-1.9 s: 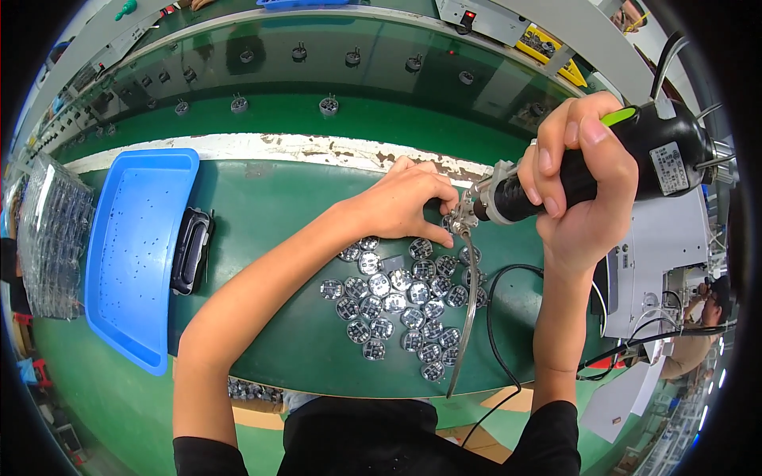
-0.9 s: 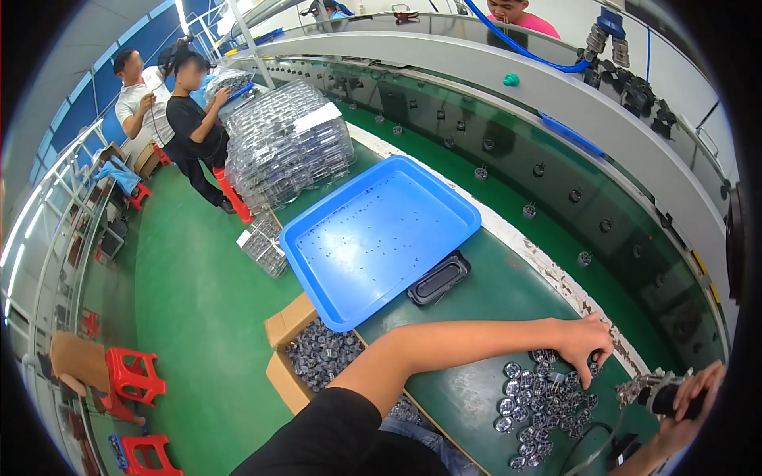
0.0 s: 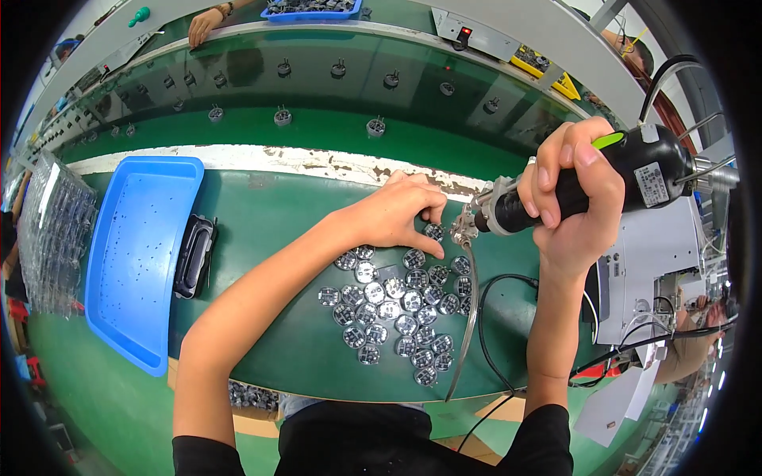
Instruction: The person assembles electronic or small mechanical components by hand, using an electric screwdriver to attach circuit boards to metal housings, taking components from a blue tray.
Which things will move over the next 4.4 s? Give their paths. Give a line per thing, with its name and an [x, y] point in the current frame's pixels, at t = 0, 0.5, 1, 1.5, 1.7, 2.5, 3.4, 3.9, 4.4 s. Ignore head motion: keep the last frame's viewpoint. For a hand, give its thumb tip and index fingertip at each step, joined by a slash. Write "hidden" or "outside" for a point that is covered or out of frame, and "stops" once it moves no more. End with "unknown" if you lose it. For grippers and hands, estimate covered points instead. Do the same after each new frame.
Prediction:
black electric screwdriver: [583, 184] [572, 173] [650, 238] [628, 209] [611, 203] [562, 183] [588, 228] [570, 192] [571, 174]
round metal housing with circuit board: [433, 232] [434, 231] [386, 241] stops
round metal housing with circuit board: [376, 126] [376, 126] [376, 126] [451, 178] [455, 232] [432, 225] [433, 232] [429, 229] [436, 233]
left hand: [436, 256]/[427, 222] [436, 255]/[426, 222] [406, 204]/[405, 181] [435, 195]/[435, 175] [431, 250]/[435, 224] [432, 253]/[424, 225] stops
right hand: [591, 144]/[567, 154] [565, 127]/[548, 143] [681, 210]/[659, 212] [656, 171]/[633, 178] [642, 159]/[617, 168] [576, 135]/[550, 147] [657, 186]/[630, 192] [587, 144]/[562, 158] [571, 131]/[554, 151]

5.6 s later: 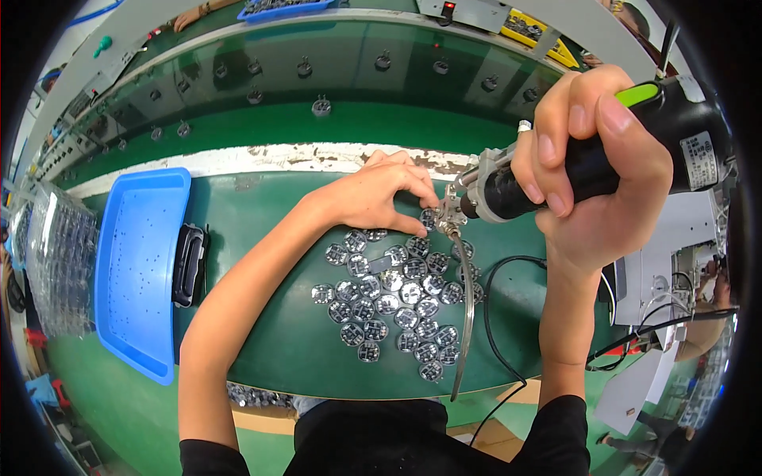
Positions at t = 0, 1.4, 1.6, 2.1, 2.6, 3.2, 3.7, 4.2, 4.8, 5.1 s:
black electric screwdriver: [586, 164] [566, 194] [572, 216] [543, 167] [536, 159] [643, 211] [631, 188] [544, 172] [530, 162] [550, 172]
round metal housing with circuit board: [430, 219] [414, 217] [408, 216] [404, 216] [405, 217] [407, 254] stops
round metal housing with circuit board: [320, 107] [320, 107] [320, 107] [320, 107] [320, 107] [320, 107] [424, 182] [381, 225] [388, 221] [389, 229]
left hand: [417, 237]/[422, 211] [422, 237]/[427, 208] [421, 237]/[420, 207] [422, 237]/[421, 208] [424, 238]/[422, 208] [429, 164]/[417, 134] [435, 196]/[432, 172] [428, 247]/[421, 216] [429, 246]/[426, 215] [424, 246]/[430, 217]
right hand: [631, 113]/[587, 123] [657, 133]/[633, 141] [676, 169]/[644, 168] [595, 97]/[567, 116] [577, 85]/[553, 108] [703, 159]/[679, 160] [681, 121]/[651, 128] [595, 106]/[564, 123] [560, 88]/[533, 113] [595, 107]/[562, 126]

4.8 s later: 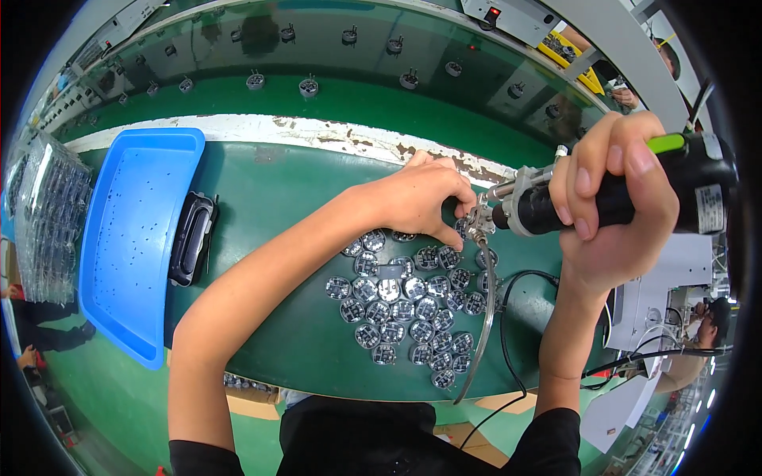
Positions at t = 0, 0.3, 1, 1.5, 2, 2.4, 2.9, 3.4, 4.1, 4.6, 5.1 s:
black electric screwdriver: [601, 196] [619, 211] [643, 222] [642, 224] [626, 216] [618, 209] [613, 199] [691, 255] [658, 216] [610, 188] [607, 165]
round metal housing with circuit board: [464, 227] [459, 230] [467, 231] [464, 230] [459, 229] [456, 228] [458, 227] [466, 253] stops
round metal housing with circuit board: [308, 86] [308, 86] [308, 86] [308, 86] [308, 86] [308, 86] [308, 86] [396, 147] [477, 219] [463, 219] [459, 218]
left hand: [453, 249]/[454, 218] [447, 248]/[457, 220] [450, 251]/[458, 221] [451, 250]/[455, 218] [451, 251]/[454, 216] [451, 249]/[454, 216] [451, 250]/[455, 216] [432, 163]/[435, 128] [449, 233]/[455, 210] [446, 236]/[450, 211] [446, 236]/[445, 209]
right hand: [641, 140]/[613, 153] [667, 167]/[636, 172] [697, 176]/[672, 189] [695, 178]/[670, 189] [664, 166]/[637, 178] [652, 158]/[626, 171] [638, 145]/[615, 163] unknown

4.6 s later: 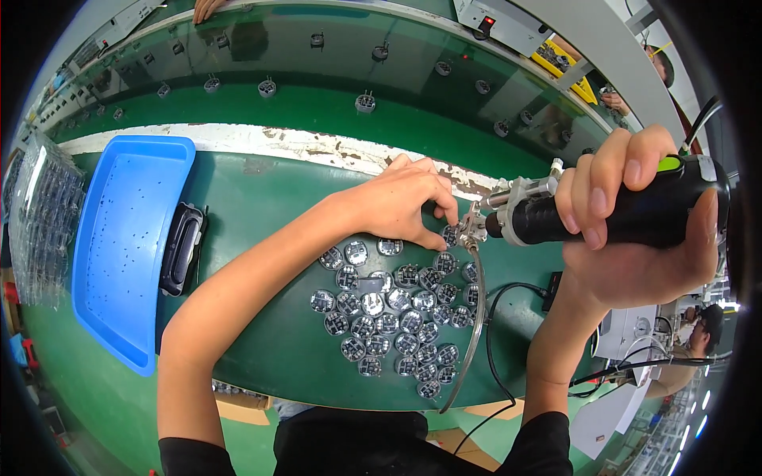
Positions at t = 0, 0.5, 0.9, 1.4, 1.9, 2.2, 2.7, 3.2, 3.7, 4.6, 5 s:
black electric screwdriver: [598, 211] [596, 187] [617, 258] [595, 218] [592, 218] [590, 206] [657, 253] [644, 247] [600, 219] [597, 203] [612, 256]
round metal housing with circuit board: [450, 234] [447, 233] [439, 230] [438, 229] [440, 228] [441, 227] [448, 268] stops
round metal housing with circuit board: [364, 104] [364, 104] [364, 104] [364, 104] [364, 104] [364, 104] [364, 104] [458, 222] [452, 245] [452, 245] [441, 242]
left hand: [434, 249]/[438, 224] [434, 248]/[434, 221] [435, 249]/[430, 220] [435, 250]/[427, 218] [436, 249]/[429, 217] [435, 247]/[426, 217] [447, 154]/[424, 127] [430, 223]/[441, 202] [427, 251]/[434, 229] [428, 250]/[430, 226] [427, 252]/[429, 225]
right hand: [716, 205]/[643, 171] [692, 157]/[617, 146] unknown

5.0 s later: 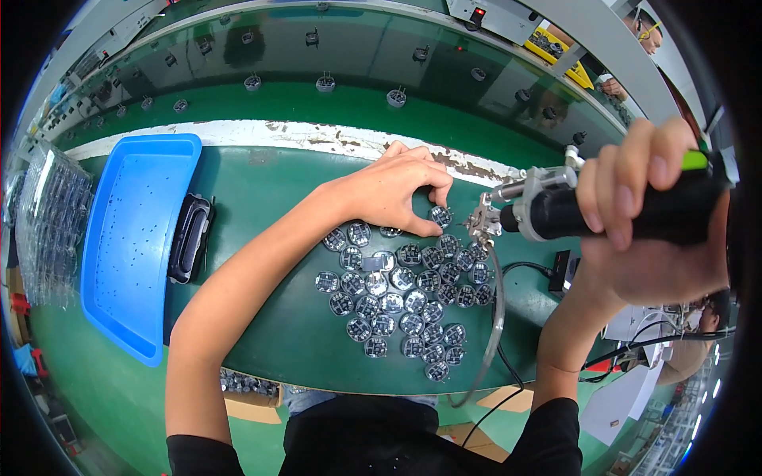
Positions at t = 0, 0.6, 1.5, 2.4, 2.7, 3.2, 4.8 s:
black electric screwdriver: [605, 208] [632, 209] [669, 211] [634, 194] [598, 164] [587, 164] hidden
round metal housing with circuit board: [439, 217] [437, 216] [433, 249] stops
round metal housing with circuit board: [395, 96] [395, 96] [395, 96] [457, 216] [451, 218] [448, 216] [438, 213]
left hand: [429, 235]/[430, 208] [431, 236]/[429, 208] [437, 195]/[437, 168] [436, 230]/[443, 209] [435, 236]/[437, 212] [436, 233]/[437, 211] [436, 229]/[427, 198]

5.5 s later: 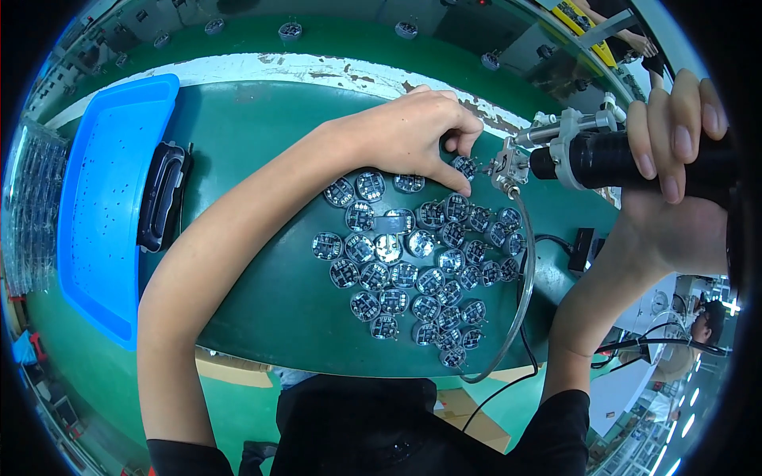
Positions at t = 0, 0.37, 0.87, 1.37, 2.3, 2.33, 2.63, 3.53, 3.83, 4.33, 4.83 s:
black electric screwdriver: [625, 159] [652, 159] [721, 188] [728, 210] [675, 159] [673, 155] [665, 145] [667, 159] [672, 169] [676, 178] [676, 184]
round metal housing with circuit board: [463, 168] [465, 166] [463, 207] stops
round metal housing with circuit board: [406, 29] [406, 29] [406, 29] [459, 119] [472, 172] [473, 172] [472, 172] [472, 174] stops
left hand: [456, 189]/[448, 153] [457, 190]/[454, 153] [433, 47]/[411, 23] [452, 132]/[451, 109] [457, 196]/[464, 165] [457, 196]/[464, 165] [456, 195]/[466, 166] [458, 194]/[469, 165] [469, 179]/[476, 156] [472, 174]/[472, 162] [476, 171]/[477, 163]

